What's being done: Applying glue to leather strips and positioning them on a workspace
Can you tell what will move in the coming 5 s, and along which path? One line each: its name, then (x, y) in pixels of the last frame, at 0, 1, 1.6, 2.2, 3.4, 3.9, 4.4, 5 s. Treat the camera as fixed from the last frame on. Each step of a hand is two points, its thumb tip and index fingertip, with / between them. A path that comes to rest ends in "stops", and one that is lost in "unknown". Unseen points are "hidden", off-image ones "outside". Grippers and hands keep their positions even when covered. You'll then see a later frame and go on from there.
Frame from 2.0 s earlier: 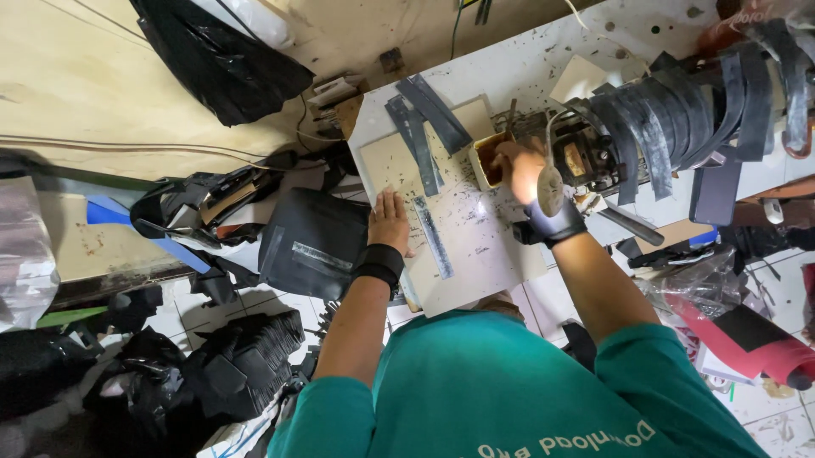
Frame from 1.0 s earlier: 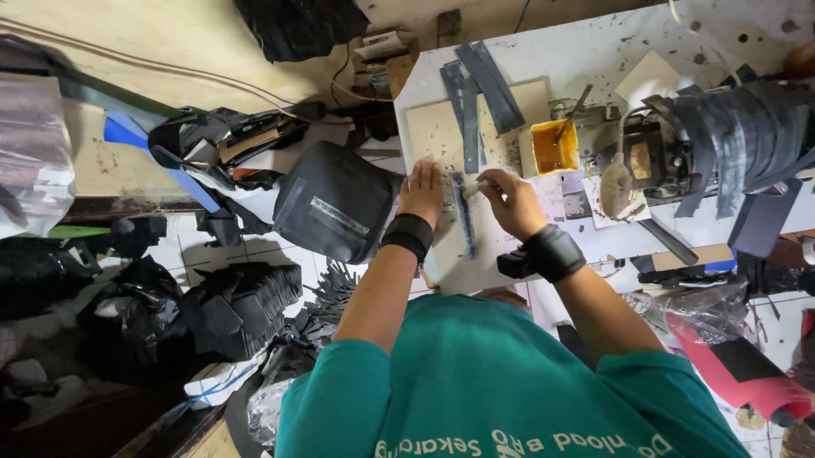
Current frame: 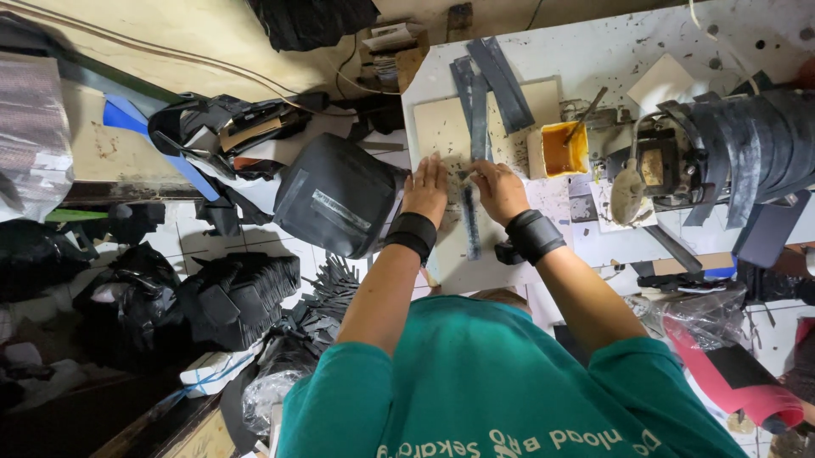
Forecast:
small glue brush: (467, 181) (468, 184) (472, 193) (474, 213) (478, 214) (473, 207) (477, 215) (463, 187)
left hand: (433, 216)/(441, 164) (426, 209)/(440, 164) (435, 224)/(441, 163) (434, 227)/(442, 163) (436, 224)/(441, 164) (432, 206)/(442, 165) (432, 204)/(441, 165) (440, 192)/(444, 164)
right hand: (472, 179)/(472, 171) (473, 182)/(472, 173) (477, 191)/(476, 183) (480, 210)/(476, 201) (484, 212)/(483, 204) (476, 206)/(475, 199) (485, 214)/(480, 205) (469, 184)/(464, 180)

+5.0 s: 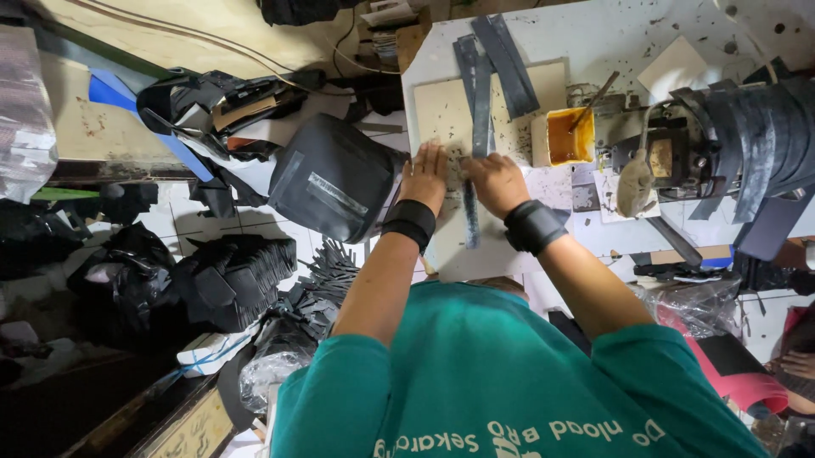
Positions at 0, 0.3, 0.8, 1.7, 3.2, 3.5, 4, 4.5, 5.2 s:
small glue brush: (463, 174) (469, 185) (476, 211) (465, 158) (629, 196) (635, 190) (578, 130) (560, 130) (531, 194)
left hand: (440, 179)/(444, 150) (433, 182)/(442, 151) (435, 184)/(443, 150) (432, 208)/(440, 151) (435, 208)/(435, 142) (437, 208)/(435, 142) (438, 209)/(439, 144) (444, 214)/(442, 144) (438, 200)/(440, 147)
right hand: (470, 172)/(465, 168) (475, 184)/(473, 179) (488, 211)/(479, 204) (472, 155)/(471, 154) (646, 195)/(655, 194) (654, 187)/(655, 181) (581, 133)/(584, 121) (561, 128)/(561, 124) (541, 195)/(538, 181)

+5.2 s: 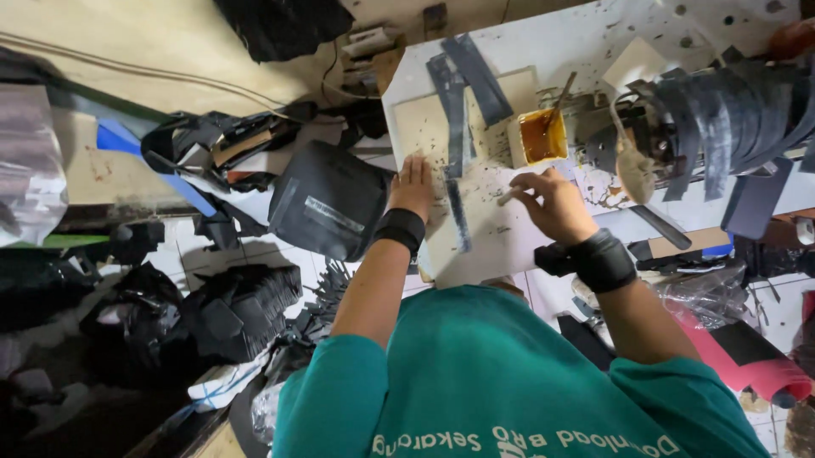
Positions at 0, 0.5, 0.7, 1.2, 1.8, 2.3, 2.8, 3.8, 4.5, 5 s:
small glue brush: (509, 196) (459, 209) (462, 218) (455, 213) (459, 216) (460, 210) (469, 233) (467, 244) (470, 237) (465, 225)
left hand: (427, 212)/(425, 162) (421, 195)/(423, 162) (426, 209)/(423, 161) (423, 208)/(424, 160) (429, 204)/(423, 160) (424, 212)/(422, 162) (424, 224)/(421, 161) (427, 225)/(422, 160) (428, 225)/(422, 160) (424, 216)/(423, 161)
right hand: (519, 196)/(515, 184) (464, 206)/(463, 199) (472, 217)/(466, 209) (464, 214)/(456, 208) (467, 217)/(458, 211) (467, 209)/(463, 204) (474, 234)/(470, 228) (471, 245)/(469, 241) (475, 236)/(472, 232) (475, 224)/(464, 217)

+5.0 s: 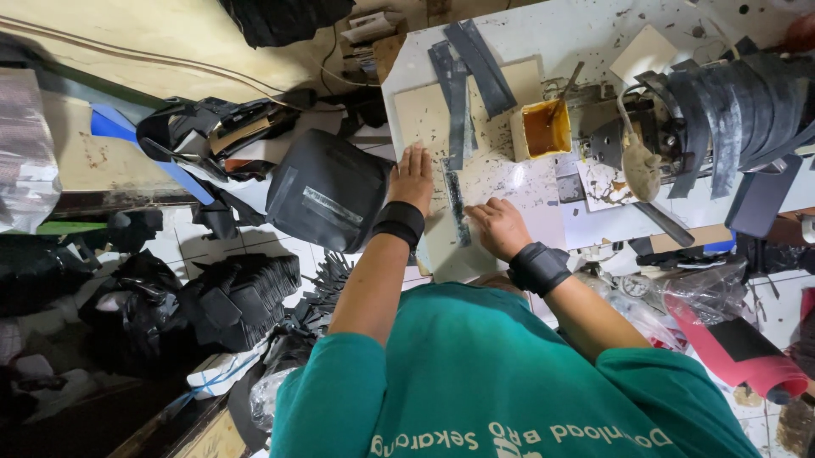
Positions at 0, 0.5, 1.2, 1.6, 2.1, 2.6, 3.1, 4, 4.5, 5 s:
small glue brush: (466, 218) (460, 207) (465, 194) (452, 198) (472, 225) (500, 214) stops
left hand: (424, 208)/(424, 152) (420, 195)/(423, 152) (419, 199)/(424, 153) (419, 195)/(424, 154) (427, 217)/(424, 150) (430, 219)/(425, 153) (455, 189)/(434, 165) (462, 184)/(437, 162) (462, 185)/(439, 164) (462, 187)/(448, 174)
right hand: (476, 217)/(465, 210) (465, 206)/(458, 197) (467, 193)/(466, 187) (454, 195)/(453, 195) (480, 225)/(474, 213) (505, 213)/(501, 204) (511, 213)/(509, 206) stops

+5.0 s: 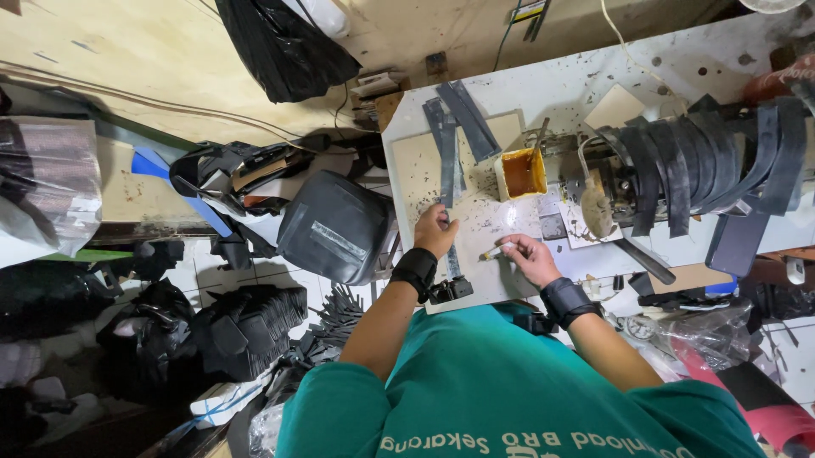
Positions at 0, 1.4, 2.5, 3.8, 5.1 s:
left hand: (456, 221)/(443, 209) (443, 208)/(434, 204) (445, 204)/(436, 200) (461, 189)/(435, 185) (437, 208)/(432, 202)

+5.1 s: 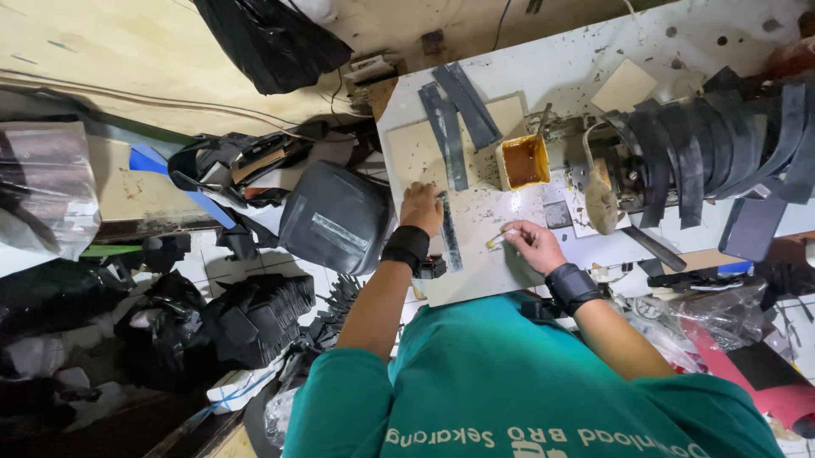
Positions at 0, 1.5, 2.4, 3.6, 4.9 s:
small glue brush: (500, 238) hidden (540, 231) (508, 248) (524, 206)
dark leather strip: (450, 233) (687, 158) (597, 157) (664, 158) (664, 158)
dark leather strip: (455, 148) (455, 148) (455, 148) (463, 138) (446, 212)
left hand: (439, 201)/(434, 194) (745, 151)/(786, 133) (582, 98)/(588, 76) (462, 193)/(468, 178) (456, 244)/(449, 216)
right hand: (507, 238)/(504, 231) (519, 229)/(514, 223) (539, 230)/(532, 222) (517, 248)/(512, 238) (533, 208)/(532, 202)

